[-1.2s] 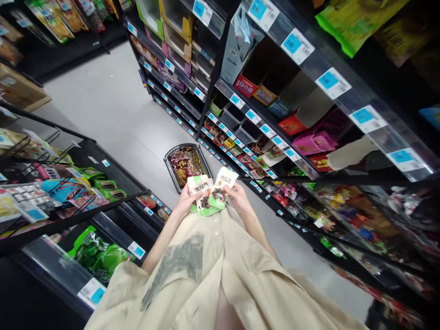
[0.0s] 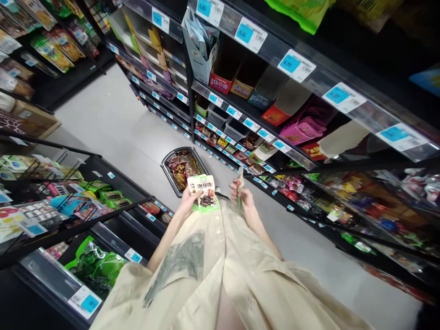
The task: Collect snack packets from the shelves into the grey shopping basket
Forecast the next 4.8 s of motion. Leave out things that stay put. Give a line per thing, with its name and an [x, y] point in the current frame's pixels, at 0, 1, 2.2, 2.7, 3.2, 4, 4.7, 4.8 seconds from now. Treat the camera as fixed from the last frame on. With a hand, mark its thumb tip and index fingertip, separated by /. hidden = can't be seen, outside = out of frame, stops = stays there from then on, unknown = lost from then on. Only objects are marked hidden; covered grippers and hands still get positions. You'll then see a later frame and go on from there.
green and white snack packets: [204, 193] [208, 188] [205, 177] [194, 190] [199, 198] [196, 205] [207, 213] [216, 209]
left hand: [203, 190]/[199, 183] [194, 177]/[198, 173] [211, 184]/[198, 169] [192, 179]/[201, 180] [194, 189]/[207, 188] [196, 195]/[202, 187] [211, 207]/[213, 186] [222, 201]/[222, 182]
right hand: [234, 188]/[230, 184] [212, 189]/[213, 183] [206, 188]/[209, 172] [204, 192]/[200, 181] [201, 185]/[201, 175] [185, 183]/[186, 181] [200, 187]/[203, 188] [213, 183]/[214, 184]

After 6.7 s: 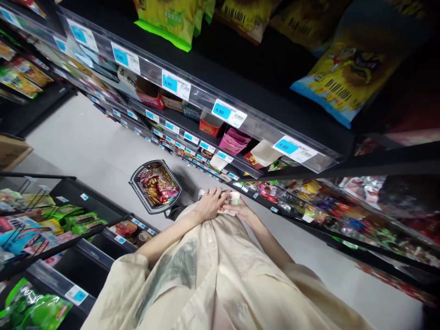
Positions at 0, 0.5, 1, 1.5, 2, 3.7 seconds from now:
green and white snack packets: [231, 200] [236, 199] [240, 214] [230, 186] [219, 169] [215, 172]
green and white cardboard display box: [218, 162] [218, 162] [219, 168] [220, 173] [217, 172] [217, 174]
left hand: [217, 208]/[230, 191] [229, 215]/[236, 189] [218, 163]/[210, 161] [217, 183]/[211, 179] [216, 183]/[210, 180] [220, 173]/[215, 171]
right hand: [223, 207]/[223, 194] [229, 203]/[234, 194] [236, 220]/[243, 211] [228, 190]/[233, 182] [222, 173]/[220, 166] [212, 164]/[209, 163]

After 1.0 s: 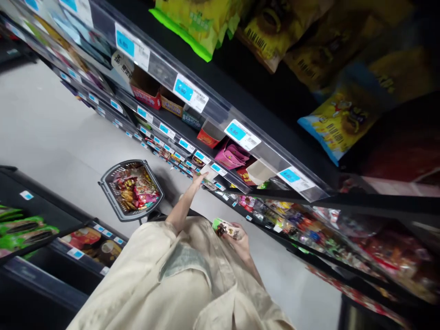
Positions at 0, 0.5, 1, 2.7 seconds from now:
green and white snack packets: [227, 229] [220, 200] [209, 180] [205, 182]
left hand: [208, 172]/[200, 169] [205, 193]/[198, 188] [204, 193]/[197, 189] [209, 184]/[204, 180]
right hand: [223, 235]/[230, 225] [218, 204]/[223, 195] [212, 184]/[210, 177] [203, 174]/[199, 172]

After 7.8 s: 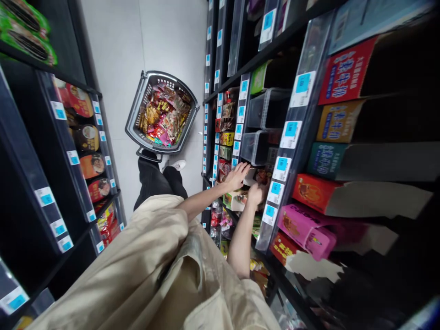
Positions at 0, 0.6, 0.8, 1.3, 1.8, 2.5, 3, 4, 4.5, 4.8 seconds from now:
red and white snack packets: hidden hidden hidden [172, 120] [170, 126] [172, 123] [175, 126] [120, 234] [94, 234] [63, 235]
left hand: [241, 184]/[249, 166] [160, 174]/[156, 171] [149, 185]/[138, 183] [136, 175]/[127, 161] [136, 168]/[127, 157] [134, 169]/[124, 158] [136, 170]/[127, 160] [109, 237]/[144, 195] [82, 235]/[118, 193] [69, 231]/[106, 195]
right hand: [256, 179]/[259, 178] [182, 181]/[180, 175] [176, 173]/[174, 168] [170, 135]/[178, 130] [168, 136]/[176, 130] [175, 131]/[175, 129] [182, 127]/[183, 129] [124, 245]/[147, 223] [112, 256]/[122, 239] [143, 295]/[156, 273]

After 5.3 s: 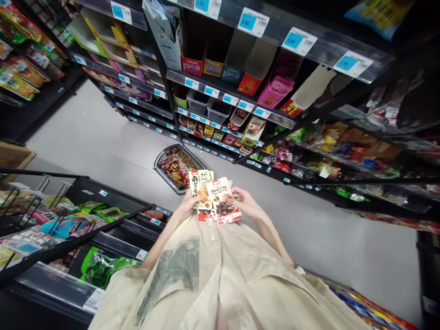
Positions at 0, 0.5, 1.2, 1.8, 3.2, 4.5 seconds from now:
red and white snack packets: [214, 197] [217, 194] [214, 195] [223, 191] [213, 179] [210, 172]
left hand: [205, 196]/[203, 186] [205, 195]/[202, 185] [208, 194]/[206, 185] [208, 193]/[206, 183] [208, 175]/[206, 162] [204, 176]/[206, 166]
right hand: [226, 200]/[227, 196] [231, 203]/[235, 193] [220, 204]/[221, 200] [233, 201]/[232, 191] [215, 205]/[213, 192] [208, 179]/[208, 172]

